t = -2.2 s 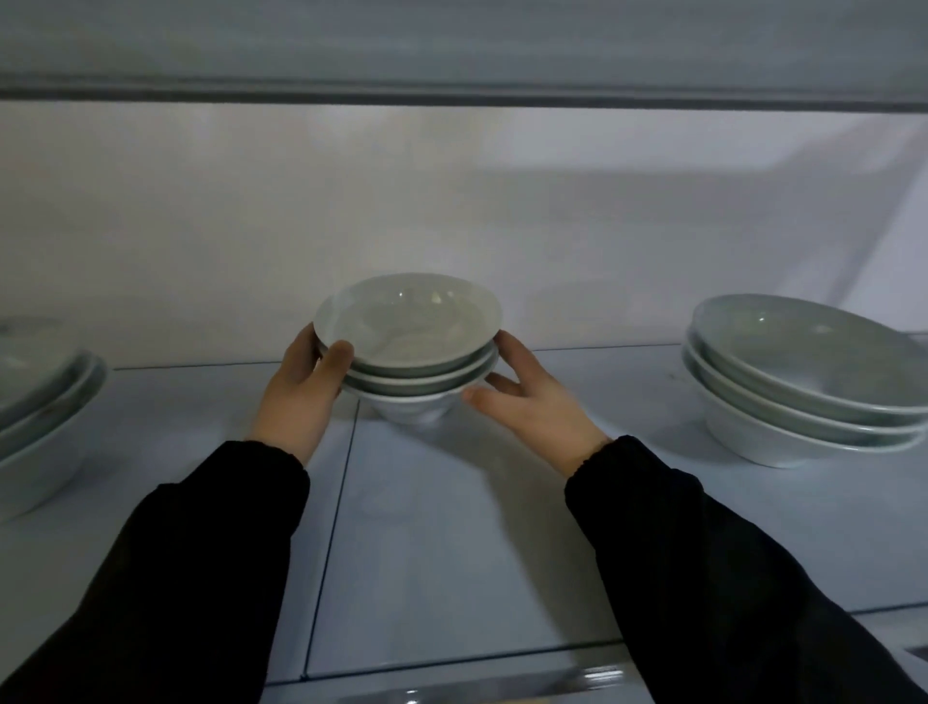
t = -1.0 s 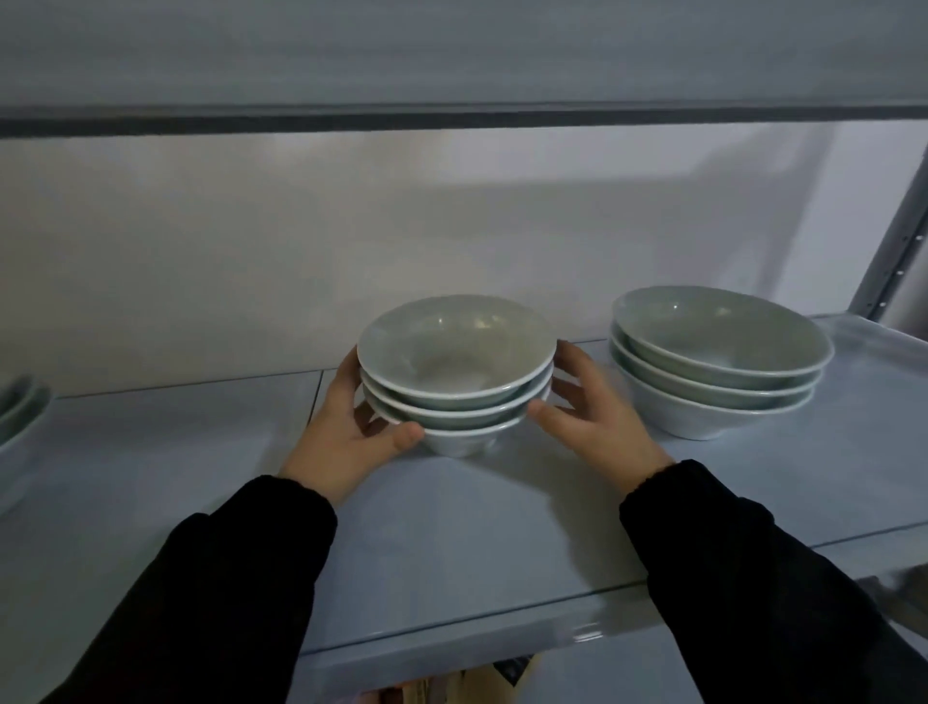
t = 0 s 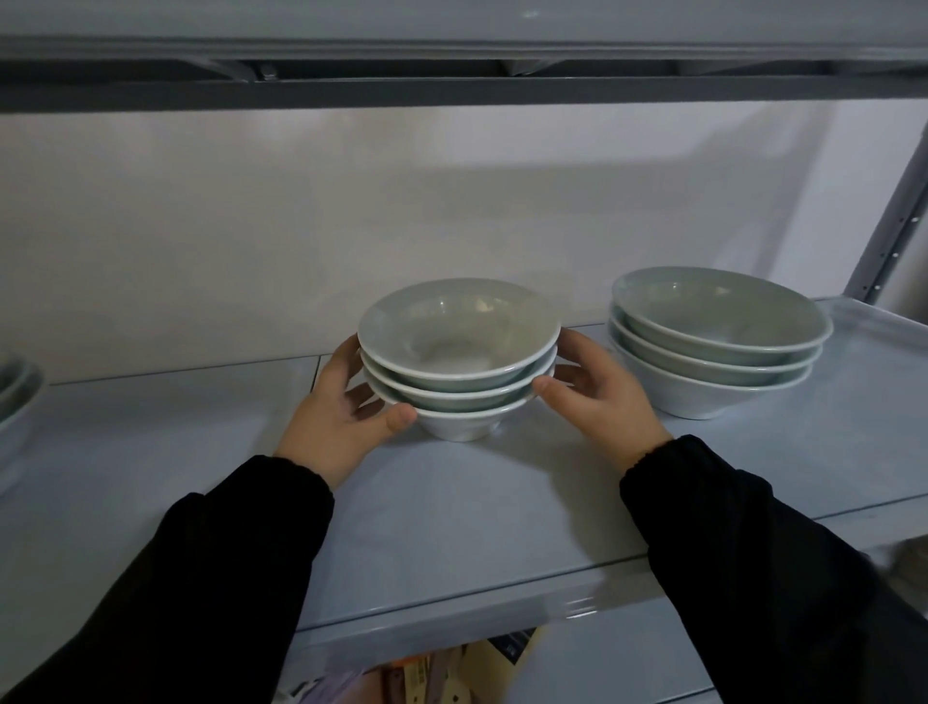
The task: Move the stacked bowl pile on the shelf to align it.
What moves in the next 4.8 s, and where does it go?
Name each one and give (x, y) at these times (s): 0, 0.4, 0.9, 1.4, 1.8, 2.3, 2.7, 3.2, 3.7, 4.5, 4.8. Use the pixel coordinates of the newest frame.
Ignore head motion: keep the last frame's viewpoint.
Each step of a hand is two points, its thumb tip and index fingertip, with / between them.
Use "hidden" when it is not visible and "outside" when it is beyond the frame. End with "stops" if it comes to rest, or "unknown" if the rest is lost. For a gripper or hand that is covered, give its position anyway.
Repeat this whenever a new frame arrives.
stack of three pale bowls with lettering: (17, 414) (17, 414) (17, 414) (17, 414) (17, 414) (17, 414) (17, 414) (17, 414) (17, 414) (17, 414) outside
left hand: (417, 411)/(376, 330) (420, 409)/(377, 329) (420, 403)/(357, 319) (439, 415)/(380, 313) (439, 415)/(376, 314) (428, 433)/(367, 354) (258, 495)/(173, 410) outside outside outside outside
right hand: (536, 380)/(541, 332) (536, 379)/(540, 331) (532, 380)/(559, 309) (515, 396)/(538, 304) (511, 398)/(538, 306) (510, 398)/(535, 308) (510, 394)/(507, 318) (230, 434)/(229, 305) outside outside outside

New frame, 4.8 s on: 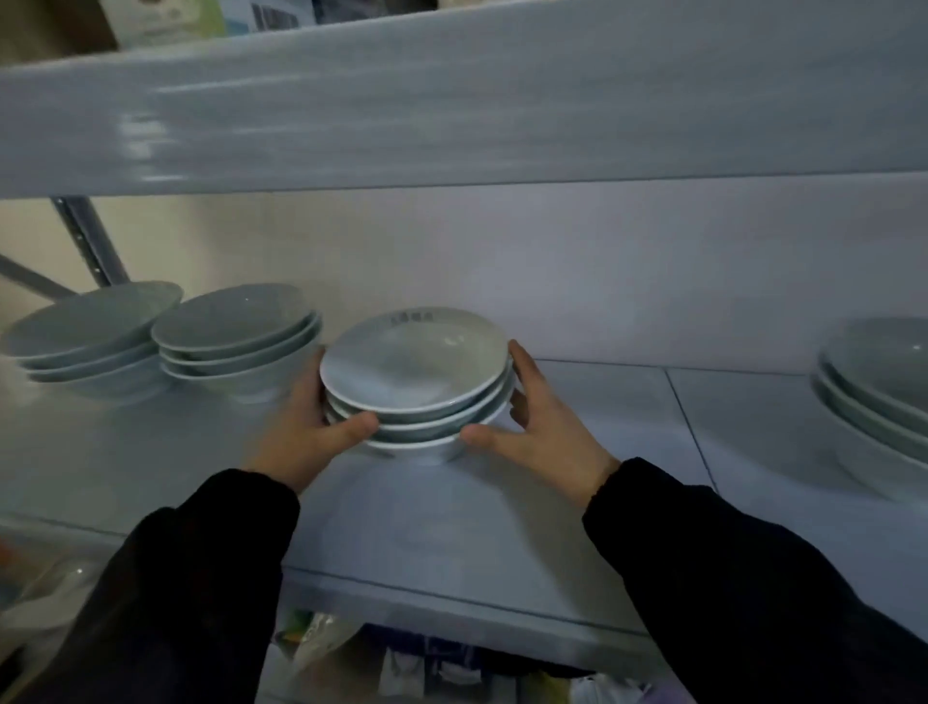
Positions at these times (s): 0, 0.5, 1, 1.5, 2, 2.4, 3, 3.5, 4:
stack of three pale bowls with lettering: (418, 382) (445, 385) (528, 387) (601, 386) (598, 386) (608, 389) (612, 389) stops
left hand: (388, 415)/(360, 357) (403, 439)/(392, 362) (498, 432)/(482, 359) (577, 422)/(553, 351) (556, 443)/(527, 353) (561, 436)/(533, 352) (563, 426)/(521, 340) (562, 428)/(520, 341) (557, 424)/(534, 351)
right hand: (463, 432)/(490, 340) (485, 437)/(533, 349) (579, 446)/(634, 361) (647, 446)/(712, 360) (653, 449)/(711, 362) (663, 453)/(729, 366) (665, 451)/(735, 363) stops

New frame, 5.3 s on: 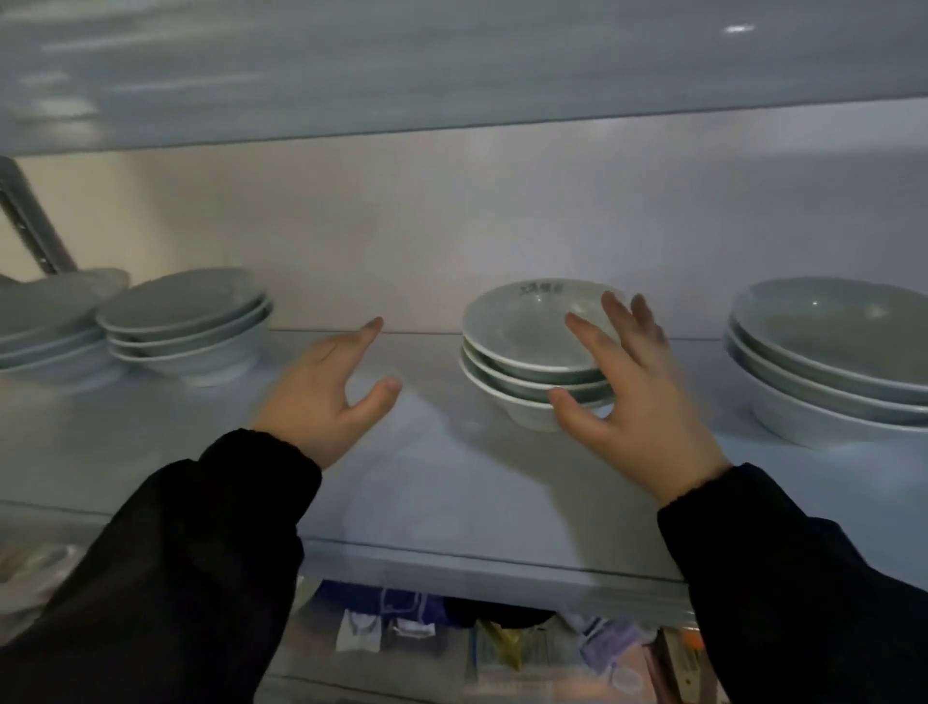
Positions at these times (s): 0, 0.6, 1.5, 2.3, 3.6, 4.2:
stack of three plain pale bowls: (188, 325) (188, 325) (188, 325) (204, 324) (310, 338) (313, 337)
left hand: (391, 379)/(374, 316) (155, 330)/(162, 282) (111, 331)/(102, 298) (166, 353)/(140, 300) (242, 368)/(250, 302) (256, 372)/(264, 305)
right hand: (556, 388)/(569, 321) (296, 356)/(311, 269) (193, 350)/(257, 300) (210, 357)/(263, 305) (333, 355)/(379, 313) (313, 381)/(363, 314)

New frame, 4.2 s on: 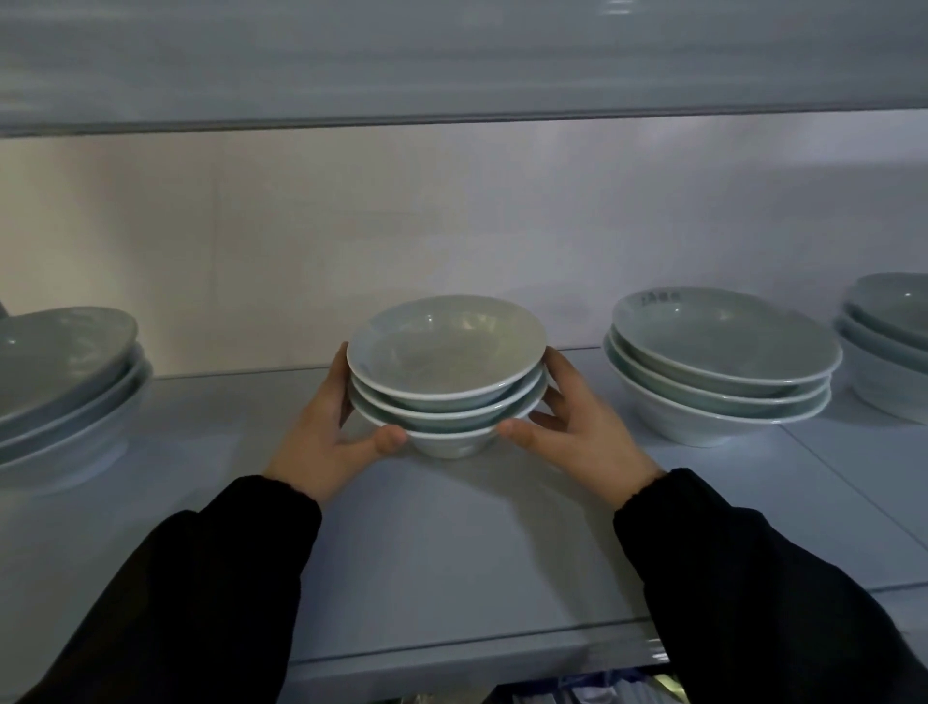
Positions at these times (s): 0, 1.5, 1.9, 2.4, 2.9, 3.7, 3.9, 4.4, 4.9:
stack of three plain pale bowls: (68, 395) (68, 395) (68, 395) (68, 395) (68, 395) (68, 395) (68, 395) (32, 400) (128, 391)
left hand: (411, 425)/(365, 340) (412, 415)/(351, 334) (411, 419)/(351, 341) (369, 431)/(310, 355) (183, 454)/(84, 365) outside outside outside (39, 462)/outside
right hand: (498, 427)/(525, 340) (507, 415)/(551, 326) (507, 416)/(550, 329) (511, 409)/(551, 324) (402, 420)/(415, 299) (48, 455)/(111, 340) outside/(124, 343) (34, 461)/(108, 348) (134, 458)/(180, 346)

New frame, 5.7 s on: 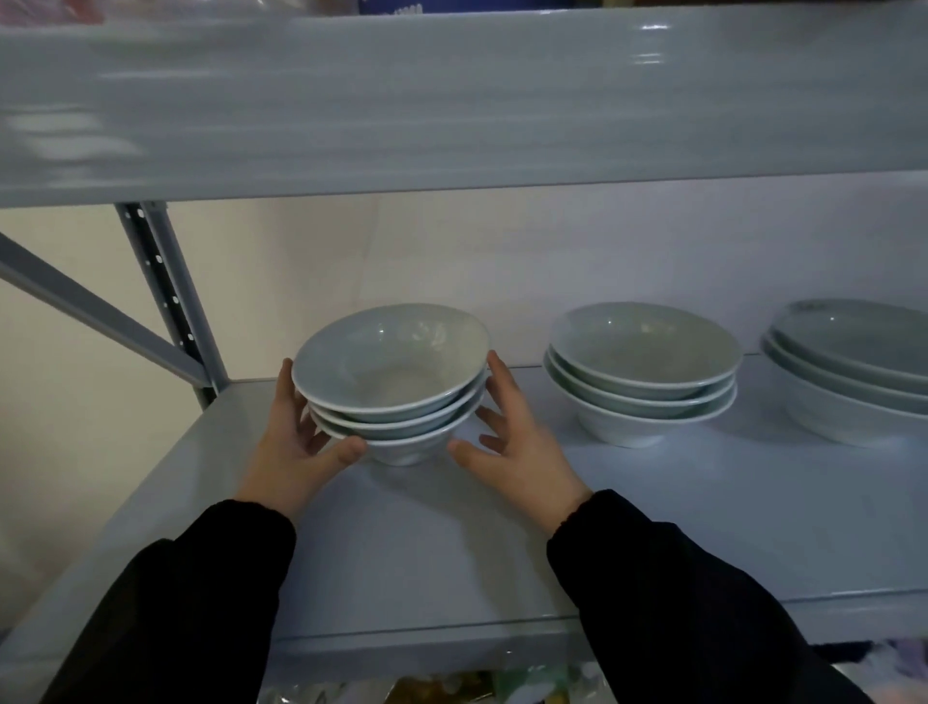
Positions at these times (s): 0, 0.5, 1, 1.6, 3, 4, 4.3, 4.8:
stack of three plain pale bowls: (641, 372) (641, 372) (641, 372) (641, 372) (627, 373) (625, 375) (593, 374) (593, 374)
left hand: (368, 441)/(300, 360) (368, 442)/(304, 357) (367, 445)/(305, 359) (320, 414)/(272, 357) (640, 416)/(561, 369) (651, 427)/(558, 347) (670, 393)/(589, 315) outside/(858, 296)
right hand: (446, 443)/(489, 351) (450, 445)/(490, 355) (455, 445)/(494, 356) (465, 440)/(500, 350) (735, 406)/(723, 349) (723, 417)/(747, 341) (785, 419)/(783, 333) outside

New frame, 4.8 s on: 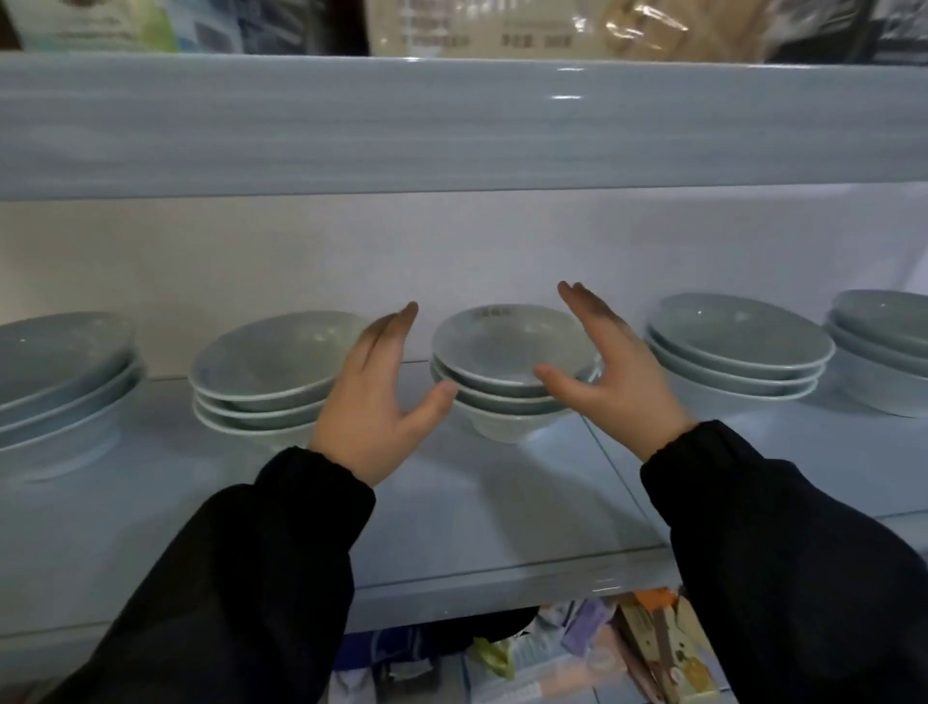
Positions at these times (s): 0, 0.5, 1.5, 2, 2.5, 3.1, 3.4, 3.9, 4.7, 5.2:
stack of three plain pale bowls: (740, 353) (740, 353) (740, 353) (740, 353) (740, 353) (740, 353) (742, 354) (762, 357) (793, 355) (905, 349)
stack of three pale bowls with lettering: (513, 369) (514, 370) (524, 367) (524, 371) (554, 368) stops
left hand: (448, 381)/(409, 306) (490, 400)/(435, 352) (503, 406)/(441, 349) (497, 411)/(447, 354) (607, 353)/(573, 295) (767, 383)/(682, 335) (750, 389)/(680, 340) (756, 402)/(691, 343) (757, 380)/(695, 334) outside/(927, 286)
right hand: (537, 365)/(560, 284) (565, 404)/(595, 338) (569, 406)/(602, 339) (569, 405)/(601, 342) (727, 373)/(735, 300) (823, 380)/(837, 320) (814, 393)/(819, 330) (820, 393)/(825, 330) (832, 387)/(827, 339) outside

